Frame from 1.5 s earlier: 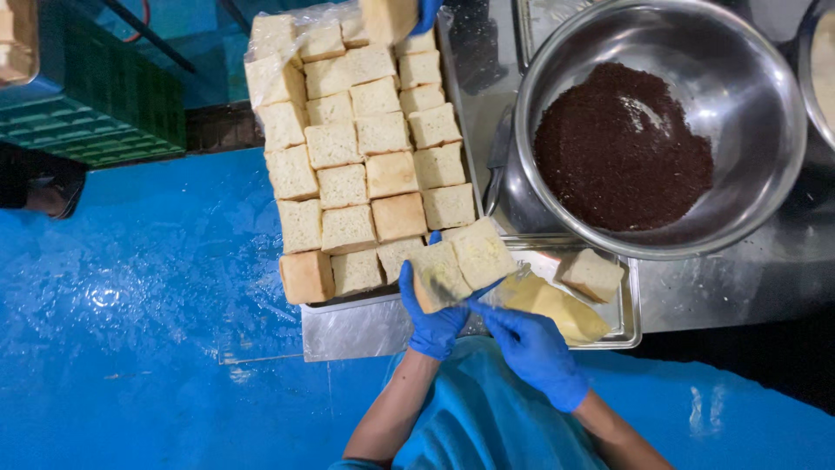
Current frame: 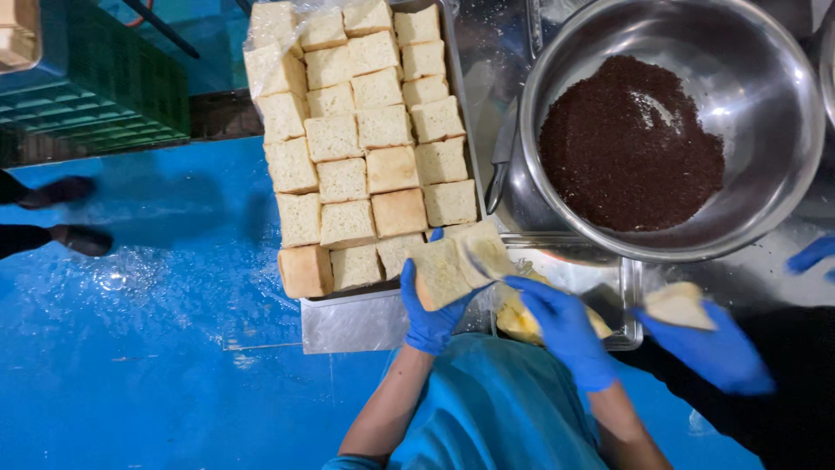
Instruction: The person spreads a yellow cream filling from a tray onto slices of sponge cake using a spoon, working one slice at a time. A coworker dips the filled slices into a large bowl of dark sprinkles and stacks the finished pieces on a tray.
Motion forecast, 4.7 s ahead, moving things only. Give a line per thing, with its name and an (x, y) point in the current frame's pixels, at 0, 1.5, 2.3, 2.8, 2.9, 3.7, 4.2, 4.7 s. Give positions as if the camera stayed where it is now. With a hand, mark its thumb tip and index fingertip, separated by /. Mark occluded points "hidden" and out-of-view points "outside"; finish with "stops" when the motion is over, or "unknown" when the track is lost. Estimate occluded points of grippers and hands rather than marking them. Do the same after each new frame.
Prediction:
metal spoon: (488, 269) (492, 283) (458, 321) (488, 269) (483, 305) (540, 253) (566, 277) (586, 321)
pale split cake slice: (459, 265) (450, 267) (439, 259) (441, 260) (438, 259) (485, 278) (496, 288) (528, 277)
left hand: (406, 262)/(440, 232) (395, 261)/(432, 232) (384, 254)/(421, 224) (387, 255)/(428, 227) (382, 254)/(426, 226) (460, 259)/(479, 250) (504, 292)/(494, 260) (552, 276)/(538, 250)
right hand: (520, 306)/(508, 291) (527, 309)/(511, 292) (490, 330)/(476, 308) (519, 314)/(506, 292) (513, 329)/(501, 310) (532, 285)/(521, 281) (523, 302)/(540, 314) (561, 331)/(571, 341)

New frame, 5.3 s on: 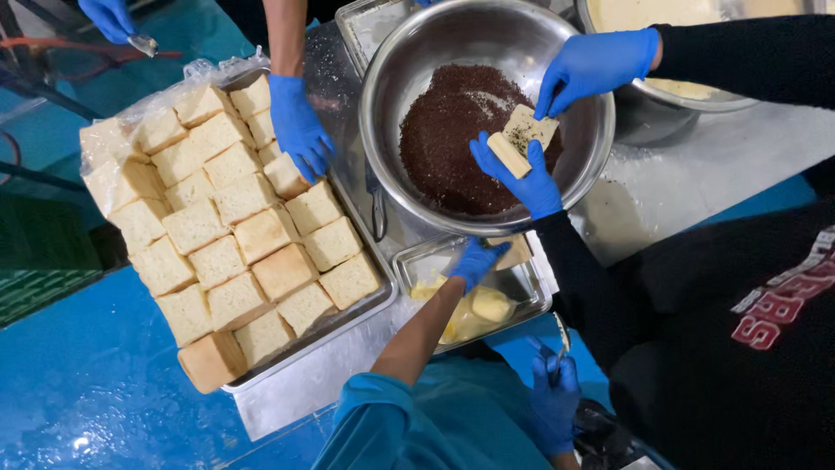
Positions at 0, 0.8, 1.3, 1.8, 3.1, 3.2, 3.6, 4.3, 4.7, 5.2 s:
metal spoon: (562, 337) (497, 316) (416, 334) (340, 333) (416, 294) (416, 296) (409, 314) (402, 347) (336, 365) (339, 358)
pale split cake slice: (509, 251) (485, 263) stops
golden-crusted split cake slice: (211, 360) (241, 343) (232, 358) (349, 353) (343, 354) (343, 354) (342, 359) (350, 349) (364, 335) (373, 336)
left hand: (522, 231)/(499, 211) (245, 346)/(170, 370) (181, 393)/(137, 392) (286, 411)/(264, 362) (279, 387)/(283, 355) (278, 388)/(282, 357) (277, 397)/(280, 367) (281, 385)/(285, 355) (302, 366)/(297, 334) (317, 371)/(304, 336)
right hand: (537, 360)/(549, 374) (500, 343)/(492, 347) (417, 361)/(416, 371) (319, 404)/(340, 382) (433, 300)/(431, 298) (428, 299)/(429, 300) (422, 312)/(421, 311) (426, 346)/(420, 344) (382, 384)/(360, 367) (384, 389)/(357, 368)

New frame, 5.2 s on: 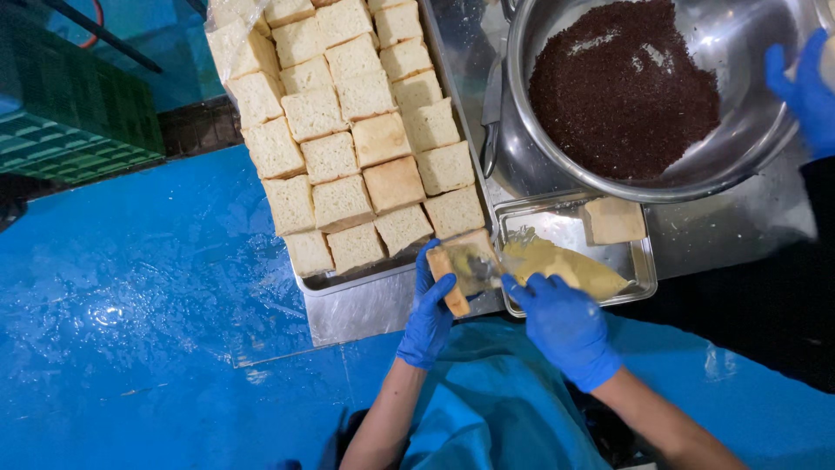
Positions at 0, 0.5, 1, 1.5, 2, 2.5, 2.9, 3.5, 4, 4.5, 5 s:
metal spoon: (489, 272) (499, 312) (562, 263) (548, 273) (546, 294) (461, 329) (468, 339) (538, 288) (523, 292) (446, 325) (439, 271)
golden-crusted split cake slice: (463, 270) (462, 272) (459, 277) (450, 276) (441, 274) (435, 271) (404, 273) (411, 273) (416, 271) (410, 274) (441, 256)
left hand: (450, 281)/(434, 245) (446, 281)/(435, 248) (435, 288)/(427, 252) (423, 284)/(418, 253) (410, 281)/(414, 254) (396, 280)/(410, 250) (360, 287)/(379, 255) (369, 282)/(385, 252) (374, 274)/(390, 248) (370, 282)/(386, 251) (395, 272)/(410, 240)
right hand: (536, 313)/(508, 286) (544, 334)/(518, 314) (576, 270)/(569, 266) (562, 285)/(561, 285) (583, 307)/(569, 301) (505, 345)/(485, 323) (521, 355)/(503, 341) (561, 295)/(549, 287) (565, 310)/(550, 302) (484, 341)/(461, 321) (489, 287)/(477, 272)

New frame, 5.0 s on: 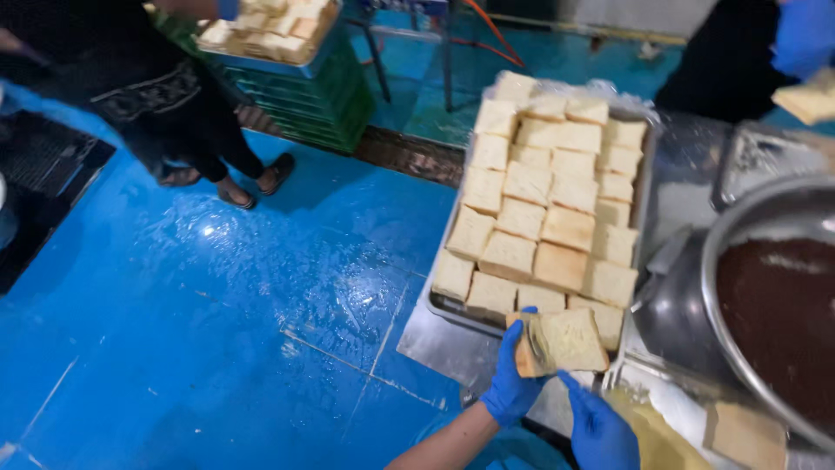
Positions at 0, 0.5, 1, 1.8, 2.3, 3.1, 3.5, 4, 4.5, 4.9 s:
metal spoon: (543, 355) (557, 349) (570, 343) (523, 361) (538, 381) (548, 359) (599, 403) outside outside outside
golden-crusted split cake slice: (558, 342) (527, 333) (533, 341) (522, 330) (515, 337) (511, 348) (525, 345) (719, 415) (832, 451) (813, 449)
left hand: (512, 328)/(535, 313) (493, 323)/(511, 307) (497, 328)/(513, 309) (486, 322)/(504, 301) (477, 327)/(496, 308) (467, 335)/(489, 314) (470, 324)/(509, 317) (722, 405)/(692, 368) outside/(809, 390) outside/(788, 387)
right hand: (584, 401)/(579, 379) (572, 394)/(562, 375) (604, 412)/(588, 368) (565, 406)/(556, 386) (566, 418)/(558, 395) (574, 425)/(564, 387) (622, 453)/(614, 431) outside outside outside

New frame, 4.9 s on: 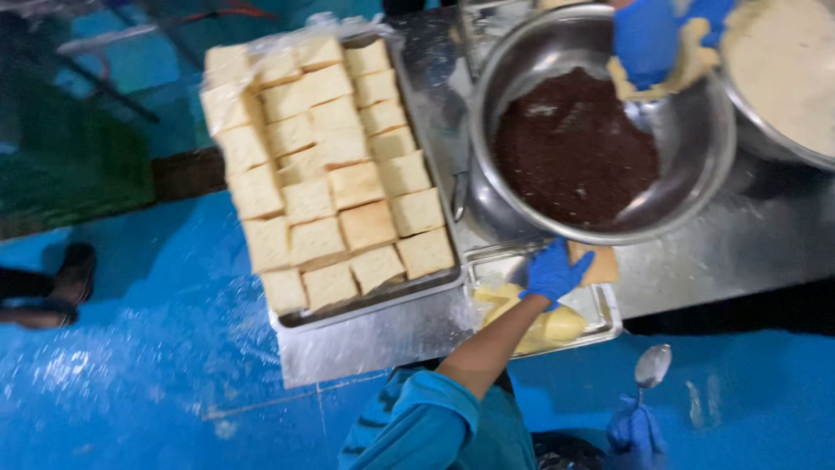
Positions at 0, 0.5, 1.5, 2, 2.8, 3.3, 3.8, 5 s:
metal spoon: (650, 372) (646, 346) hidden hidden (447, 294) (482, 284) (513, 298) (494, 346)
golden-crusted split cake slice: (594, 262) (571, 275) stops
pale split cake slice: (267, 244) (267, 244) (269, 232) (289, 291) (428, 339) (412, 340) (374, 344) (367, 346)
left hand: (609, 245)/(570, 219) (525, 279)/(518, 241) (282, 227)/(234, 224) (254, 306)/(269, 275) (424, 360)/(419, 306) (386, 350)/(399, 327) (342, 354)/(356, 326) (316, 355)/(344, 327)
right hand: (642, 404)/(631, 391) (617, 350)/(612, 340) unknown

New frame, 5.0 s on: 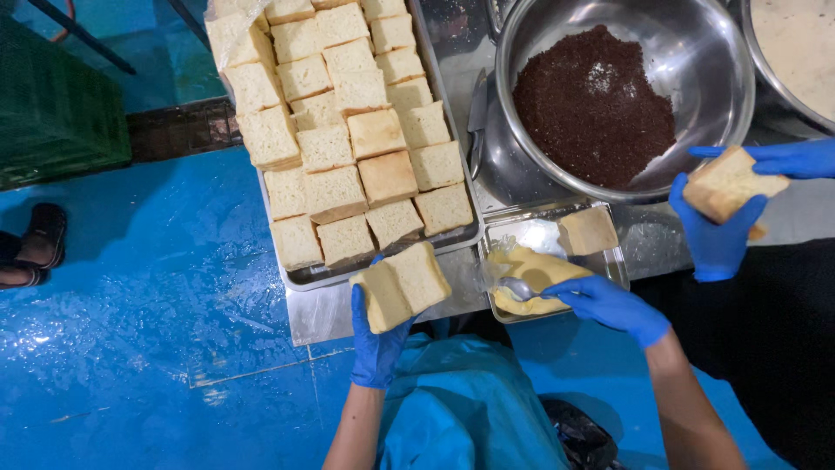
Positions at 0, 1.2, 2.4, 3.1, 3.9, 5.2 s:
metal spoon: (524, 290) (559, 261) (521, 271) (463, 273) (549, 257) hidden
pale split cake slice: (401, 286) (426, 262) (439, 261) (440, 256) (406, 247) (427, 251)
left hand: (355, 290)/(378, 266) (395, 272)/(395, 244) (405, 268)/(411, 244) (412, 260)/(412, 236) (369, 258)/(386, 235) (378, 259)/(387, 225)
right hand: (565, 307)/(544, 297) (589, 281)/(576, 269) (559, 295)/(542, 283) (506, 294)/(485, 276) (578, 277)/(570, 265) (477, 297)/(468, 278)

